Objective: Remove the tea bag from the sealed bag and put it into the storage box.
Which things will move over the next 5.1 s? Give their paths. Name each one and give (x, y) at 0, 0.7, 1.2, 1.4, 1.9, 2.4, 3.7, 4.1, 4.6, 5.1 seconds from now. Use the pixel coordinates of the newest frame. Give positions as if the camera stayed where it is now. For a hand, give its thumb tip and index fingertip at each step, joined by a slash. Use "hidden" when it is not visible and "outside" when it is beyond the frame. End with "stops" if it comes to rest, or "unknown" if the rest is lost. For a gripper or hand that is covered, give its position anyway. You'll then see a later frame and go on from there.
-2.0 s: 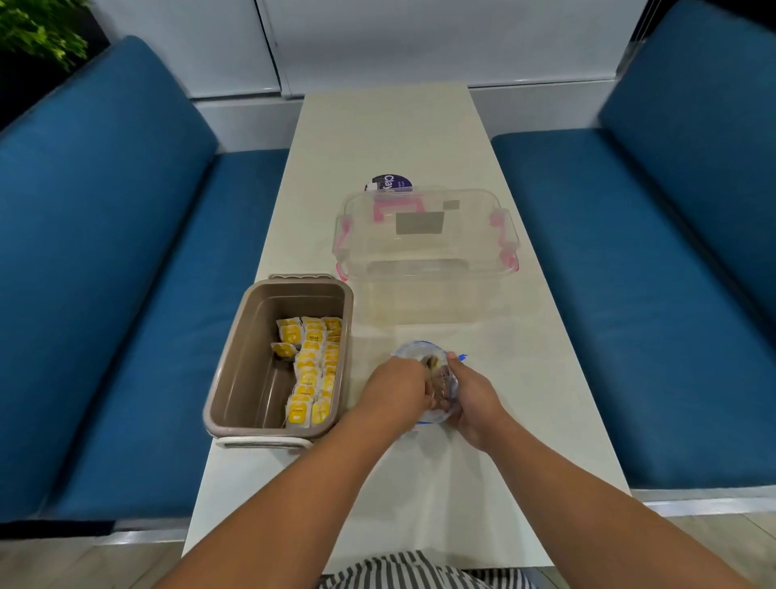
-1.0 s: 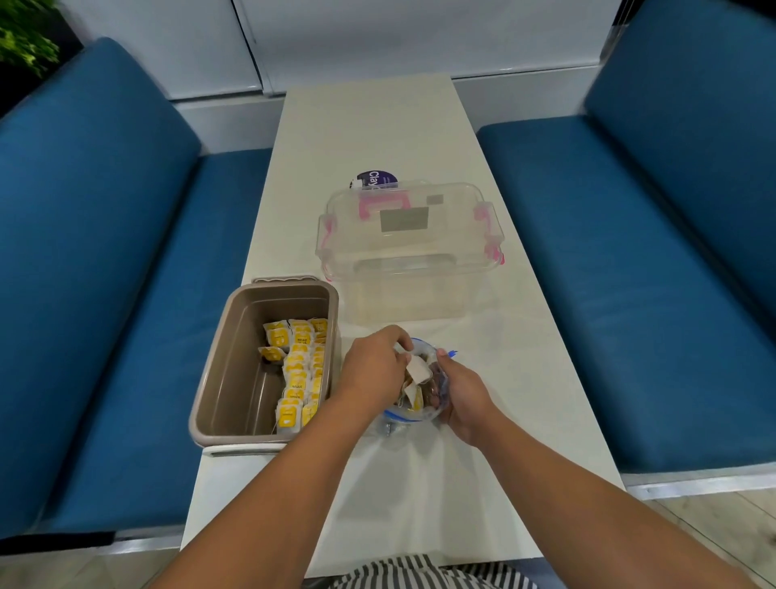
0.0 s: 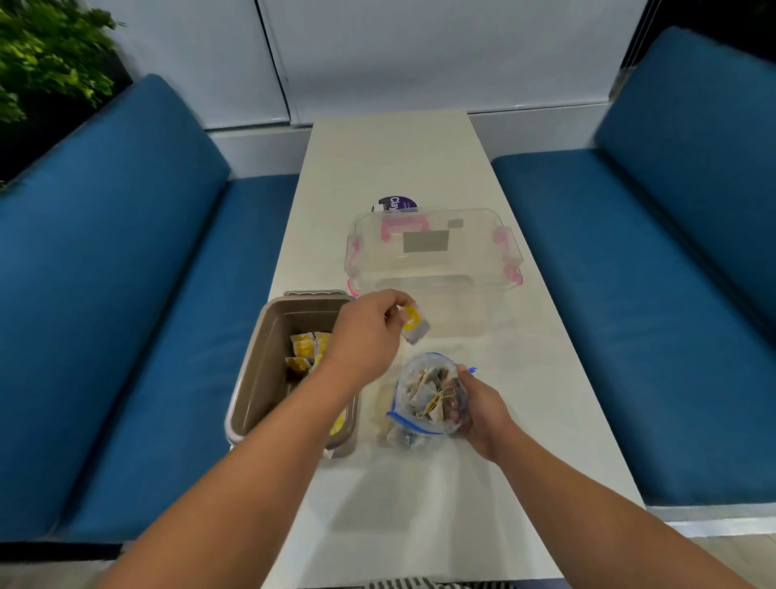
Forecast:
clear zip bag with blue seal: (427, 397) (428, 396) (430, 395) (428, 396) (430, 396) (427, 396) (441, 394) (444, 395) (427, 397) (428, 396)
yellow-tagged tea bag: (413, 323) (296, 355) (295, 371) (299, 369) (300, 371) (299, 364) (299, 364) (299, 364) hidden hidden
yellow-tagged tea bag: hidden hidden hidden hidden hidden hidden (432, 395) (434, 373) (390, 321) (302, 355)
left hand: (398, 311)/(412, 304) (294, 341)/(295, 342) (294, 340)/(291, 348) (299, 337)/(293, 347) (296, 339)/(295, 344) (336, 318)/(335, 323) (425, 390)/(427, 385) (426, 365)/(430, 365) (383, 311)/(383, 312) (283, 346)/(294, 351)

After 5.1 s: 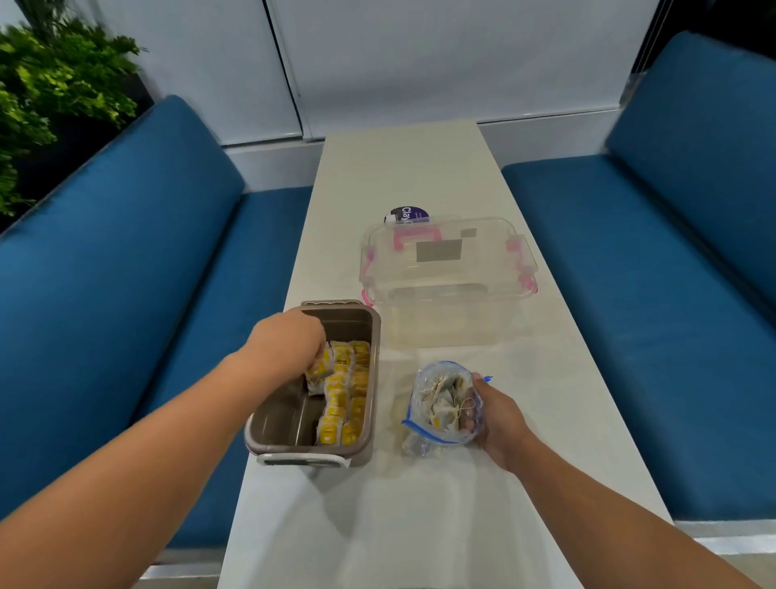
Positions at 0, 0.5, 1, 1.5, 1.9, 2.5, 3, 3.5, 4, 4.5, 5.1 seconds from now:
clear zip bag with blue seal: (444, 406) (443, 405) (443, 405) (443, 405) (444, 405) (466, 405) (463, 404) (445, 408) stops
yellow-tagged tea bag: (319, 366) (313, 389) (314, 394) (314, 390) (313, 387) (311, 382) (311, 382) (311, 382) (311, 382) hidden hidden
yellow-tagged tea bag: hidden hidden hidden hidden hidden hidden hidden (437, 369) (324, 367) (312, 396) hidden
left hand: (300, 356)/(311, 361) (306, 358)/(307, 365) (308, 372)/(315, 365) (307, 370)/(315, 366) (317, 360)/(319, 356) (461, 398)/(456, 400) (447, 399)/(450, 385) (426, 364)/(435, 349) (319, 347)/(316, 356) (309, 364)/(307, 368) (317, 374)/(317, 361)
right hand: (472, 376)/(450, 390) (470, 374)/(456, 395) (469, 376)/(456, 400) (467, 376)/(455, 394) (470, 378)/(453, 397) (472, 382)/(451, 394) (469, 377)/(455, 400) (471, 380)/(451, 393) (470, 378)/(453, 394) (471, 378)/(450, 389) (473, 378)/(467, 406)

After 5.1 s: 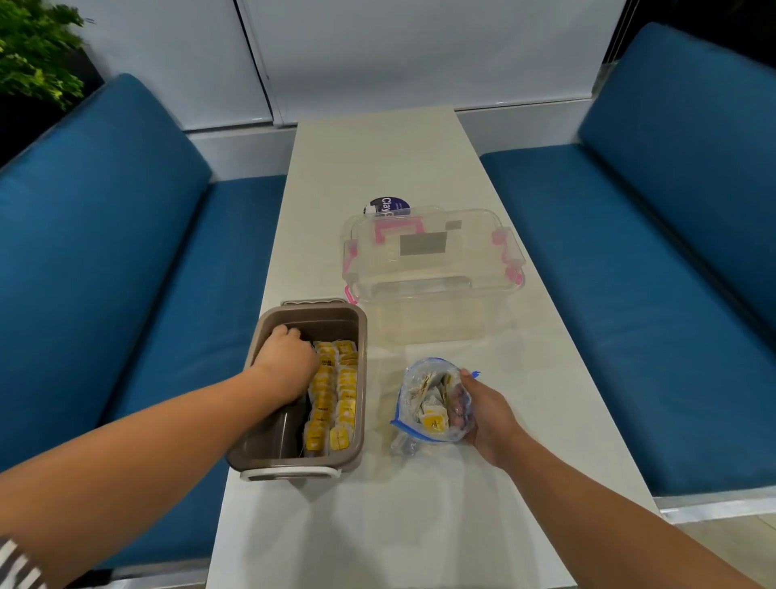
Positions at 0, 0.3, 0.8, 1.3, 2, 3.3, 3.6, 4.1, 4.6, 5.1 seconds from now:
clear zip bag with blue seal: (433, 403) (433, 402) (430, 404) (440, 388) (457, 400) (430, 397) stops
yellow-tagged tea bag: hidden hidden hidden hidden (447, 405) (415, 335) (313, 345) (295, 403) stops
left hand: (301, 377)/(299, 363) (300, 369)/(299, 357) (365, 341)/(355, 341) (429, 416)/(437, 402) (433, 407)/(447, 391) (406, 326)/(405, 322) (311, 326)/(316, 332) (294, 387)/(289, 389) (292, 364)/(296, 368) (293, 362)/(297, 365)
right hand: (462, 374)/(458, 403) (459, 373)/(445, 396) (453, 376)/(439, 392) (450, 412)/(462, 441) (480, 404)/(466, 403) (458, 378)/(439, 381) (455, 375)/(433, 381) (454, 382)/(435, 383) (455, 382)/(441, 389) (443, 379)/(443, 396)

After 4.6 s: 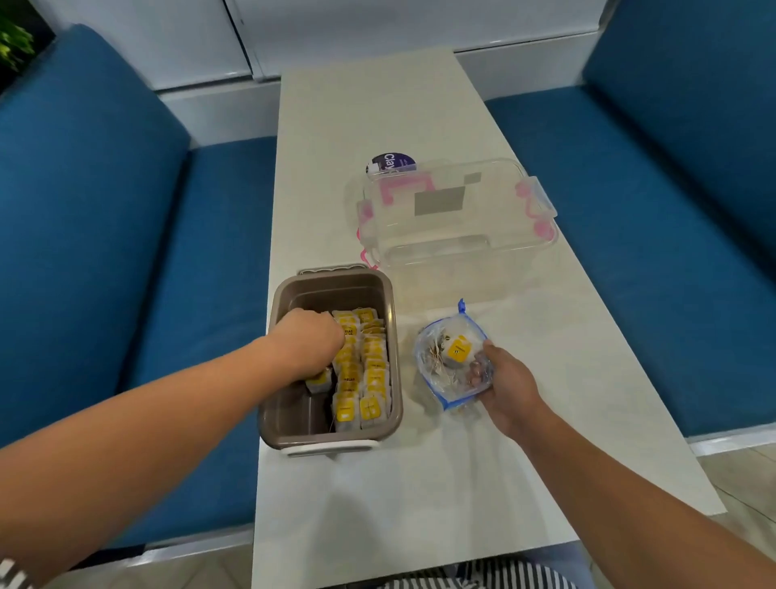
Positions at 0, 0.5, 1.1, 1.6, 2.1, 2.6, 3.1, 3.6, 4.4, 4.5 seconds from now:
clear zip bag with blue seal: (453, 359) (454, 358) (469, 363) (505, 364) (508, 359) (486, 370) (454, 365) (459, 372) stops
yellow-tagged tea bag: (457, 351) (457, 351) (457, 351) (493, 371) (499, 360) (483, 348) (371, 323) (315, 405) hidden hidden
left hand: (313, 338)/(317, 342) (314, 336)/(319, 338) (457, 327)/(459, 324) (496, 368)/(490, 368) (513, 359)/(513, 346) (489, 337)/(490, 337) (364, 311)/(366, 310) (310, 387)/(304, 391) (323, 381)/(320, 359) (326, 370)/(321, 356)
right hand: (483, 345)/(469, 354) (473, 343)/(472, 360) (488, 389)/(492, 381) (520, 356)/(510, 365) (523, 345)/(524, 358) (501, 345)/(499, 358) (480, 345)/(473, 358) (487, 359)/(478, 368) stops

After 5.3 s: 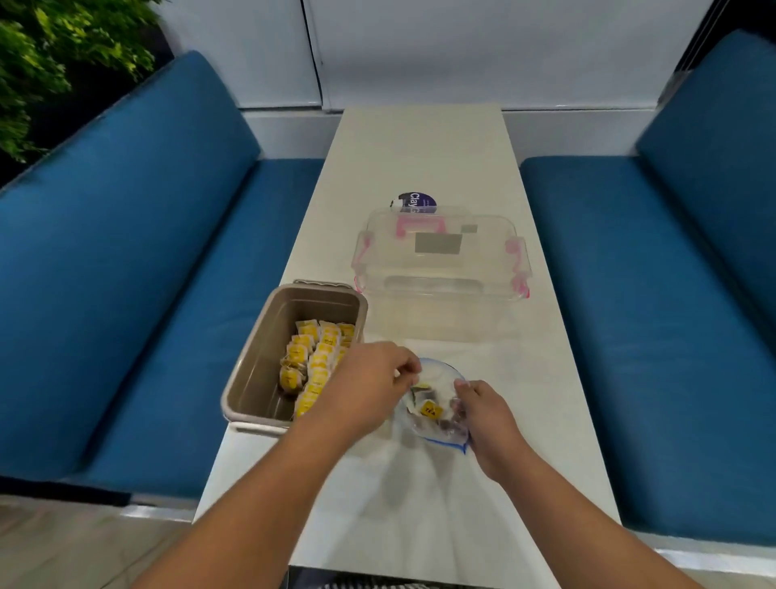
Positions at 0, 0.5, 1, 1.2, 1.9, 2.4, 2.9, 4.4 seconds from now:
clear zip bag with blue seal: (434, 404) (444, 419) (418, 402) (412, 392) (406, 391) (406, 391) (403, 392) (434, 417)
yellow-tagged tea bag: (429, 409) (444, 434) (402, 357) (352, 332) (296, 384) (291, 390) (283, 395) (283, 395)
left hand: (415, 371)/(421, 366) (433, 416)/(435, 419) (401, 347)/(408, 345) (348, 323)/(347, 322) (275, 367)/(274, 373) (290, 357)/(293, 361) (346, 324)/(346, 323) (424, 397)/(431, 401)
right hand: (457, 381)/(452, 399) (460, 398)/(458, 414) (444, 380)/(441, 397) (435, 373)/(431, 391) (426, 379)/(429, 393) (425, 380)/(426, 394) (423, 384)/(431, 382) (458, 414)/(453, 410)

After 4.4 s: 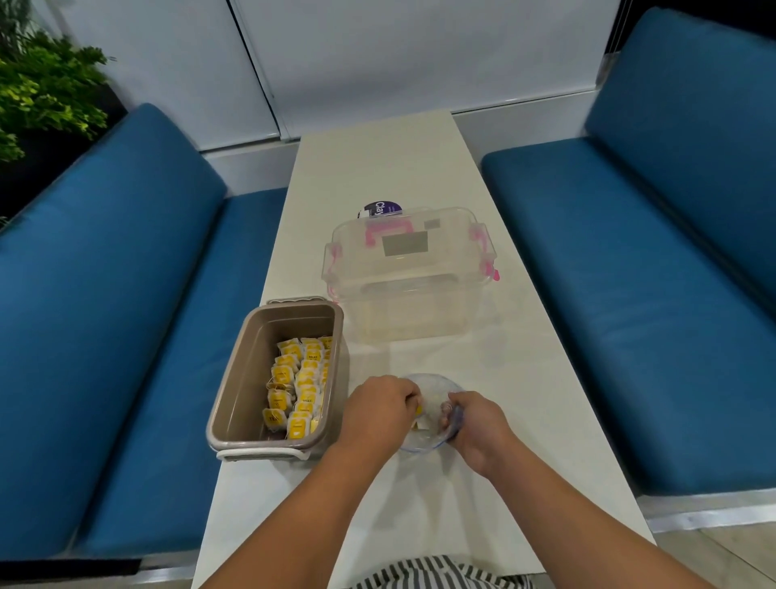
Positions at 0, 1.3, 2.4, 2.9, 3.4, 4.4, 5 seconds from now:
clear zip bag with blue seal: (428, 413) (392, 390) (399, 394) (398, 395) (404, 403) (415, 402) (399, 402)
yellow-tagged tea bag: (417, 409) (314, 336) (273, 423) stops
yellow-tagged tea bag: hidden hidden hidden hidden hidden (409, 396) (327, 340)
left hand: (412, 393)/(420, 396) (311, 325)/(316, 326) (274, 383)/(276, 393) (281, 387)/(281, 387) (396, 379)/(396, 373) (402, 389)/(407, 385) (326, 335)/(317, 336)
right hand: (451, 406)/(445, 402) (417, 367)/(418, 376) (424, 372)/(410, 376) (424, 371)/(411, 375) (429, 374)/(406, 378) stops

